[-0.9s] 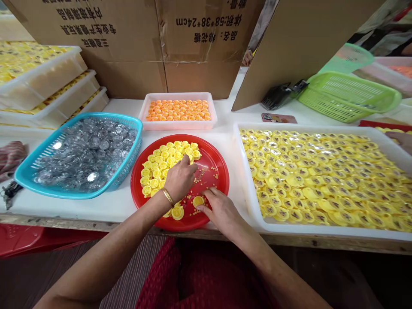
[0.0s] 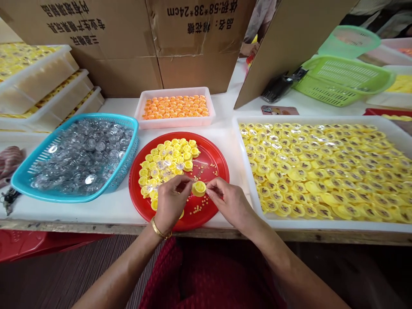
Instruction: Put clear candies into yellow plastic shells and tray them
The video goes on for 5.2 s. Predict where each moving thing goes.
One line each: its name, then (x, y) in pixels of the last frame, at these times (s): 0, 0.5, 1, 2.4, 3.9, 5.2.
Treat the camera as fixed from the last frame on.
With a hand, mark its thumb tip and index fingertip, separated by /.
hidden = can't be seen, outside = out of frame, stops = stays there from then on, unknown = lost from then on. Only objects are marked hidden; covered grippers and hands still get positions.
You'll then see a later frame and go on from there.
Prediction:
yellow plastic shell: (199, 188) (203, 186) (199, 182) stops
clear round piece: hidden (196, 185) (200, 181) (198, 179) (201, 178) (202, 180)
left hand: (193, 182)/(193, 183) (200, 188)/(200, 187) (202, 190)/(202, 175) (202, 184)/(198, 172) (195, 178)/(191, 174) (201, 187)/(194, 181)
right hand: (207, 190)/(206, 191) (211, 184)/(209, 186) (207, 179)/(206, 179) (210, 173)/(206, 173) (209, 172)/(205, 172) (202, 182)/(201, 176)

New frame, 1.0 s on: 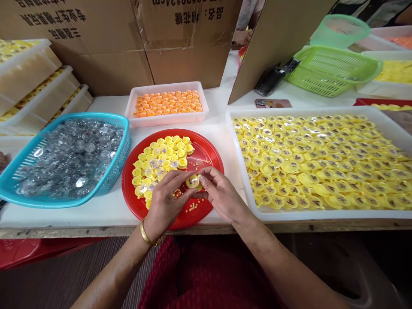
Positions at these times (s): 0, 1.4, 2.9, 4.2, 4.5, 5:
left hand: (195, 188)/(195, 173) (195, 182)/(190, 169) (188, 176)/(184, 172) (194, 185)/(188, 179) (191, 189)/(193, 176) (191, 191)/(191, 178)
right hand: (200, 176)/(199, 177) (202, 170)/(199, 170) (201, 170)/(198, 169) (195, 180)/(194, 173) (192, 181)/(190, 174) (192, 182)/(190, 173)

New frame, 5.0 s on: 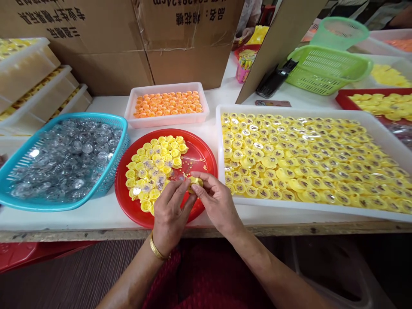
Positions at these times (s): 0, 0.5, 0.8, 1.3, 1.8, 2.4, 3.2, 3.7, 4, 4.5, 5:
yellow plastic shell: (196, 182) (196, 182) (193, 185) (201, 189) (266, 169) (265, 168) hidden hidden hidden hidden hidden
yellow plastic shell: (176, 162) (176, 162) (176, 162) (176, 162) (176, 162) (176, 162) (176, 162) (176, 162) (178, 163) (176, 167) (189, 183)
clear round piece: (196, 180) (196, 180) (193, 183) (201, 188) (266, 168) (265, 167) hidden hidden hidden hidden hidden
left hand: (192, 193)/(193, 180) (192, 195)/(197, 181) (192, 194)/(195, 181) (198, 197)/(201, 178) (189, 192)/(191, 185) (186, 200)/(190, 194) (154, 188)/(156, 183) (183, 180)/(182, 183) (186, 184)/(187, 187) (185, 196)/(181, 199) (190, 188)/(184, 186)
right hand: (193, 184)/(191, 174) (191, 187)/(190, 174) (189, 186)/(188, 177) (199, 183)/(194, 179) (268, 165)/(266, 163) (269, 164)/(267, 159) (210, 183)/(206, 177) (190, 170)/(187, 165) (184, 163)/(178, 160) (183, 167)/(179, 165) (191, 192)/(191, 177)

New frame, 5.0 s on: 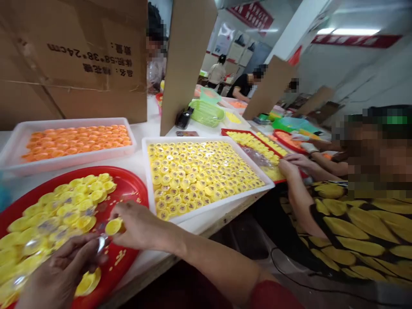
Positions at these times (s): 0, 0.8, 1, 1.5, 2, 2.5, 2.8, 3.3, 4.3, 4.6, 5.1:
yellow plastic shell: (114, 227) (105, 231) (107, 229) (113, 225) (111, 224) (110, 228) (108, 231) (113, 225) (113, 226) (113, 226) (125, 223)
clear round piece: (100, 245) (87, 239) (89, 236) (88, 233) (89, 238) (103, 230) (104, 231) (108, 225) (109, 226) (109, 226) (123, 222)
left hand: (108, 235)/(104, 234) (84, 242)/(89, 227) (85, 239)/(89, 225) (83, 243)/(81, 238) (84, 241)/(84, 236) (101, 230)/(100, 226) (103, 230)/(99, 229) (108, 228)/(106, 221) (97, 218)/(109, 224) (109, 226)/(112, 221) (109, 229)/(112, 218)
right hand: (112, 238)/(113, 220) (105, 241)/(100, 227) (107, 239)/(101, 225) (112, 232)/(107, 220) (110, 232)/(106, 220) (113, 233)/(102, 223) (108, 236)/(98, 227) (108, 231)/(107, 217) (107, 217)/(110, 210) (108, 222)/(107, 213) (125, 222)/(122, 209)

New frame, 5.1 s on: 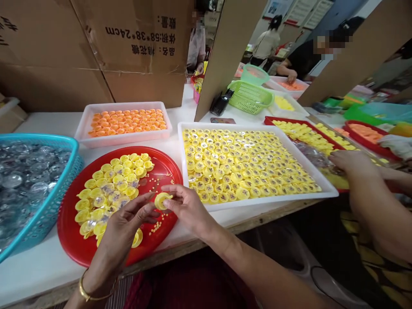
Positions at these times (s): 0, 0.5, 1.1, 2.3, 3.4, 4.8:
yellow plastic shell: (163, 201) (195, 175) (196, 176) hidden hidden hidden
yellow plastic shell: (149, 165) (149, 165) (149, 165) (149, 165) (164, 198) (171, 191)
clear round piece: (163, 200) (195, 174) (196, 175) hidden hidden hidden
left hand: (152, 203)/(152, 195) (152, 209)/(156, 205) (148, 217)/(152, 212) (134, 204)/(141, 199) (149, 219)/(148, 222) (155, 202)/(158, 202)
right hand: (165, 200)/(161, 188) (192, 174)/(193, 172) (195, 177)/(195, 173) (156, 171)/(154, 168) (167, 202)/(166, 196) (171, 195)/(170, 189)

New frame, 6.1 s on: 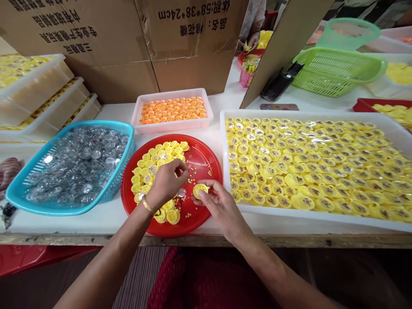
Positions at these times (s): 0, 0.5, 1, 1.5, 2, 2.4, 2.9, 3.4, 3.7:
clear round piece: hidden (186, 190) (186, 189) (185, 189) (184, 189) (183, 189) (192, 186) stops
left hand: (187, 171)/(187, 173) (183, 190)/(181, 191) (186, 187)/(188, 185) (184, 199)/(198, 191) (183, 202)/(196, 195) (183, 189)/(185, 181) (187, 188)/(188, 181) (192, 188)/(189, 184) (192, 187)/(189, 186)
right hand: (198, 190)/(198, 185) (193, 189)/(194, 184) (199, 185)/(193, 184) (201, 181)/(193, 179) (201, 179)/(194, 176) (199, 181)/(196, 179) (200, 182)/(195, 177) (199, 186)/(194, 179) (199, 186)/(194, 179)

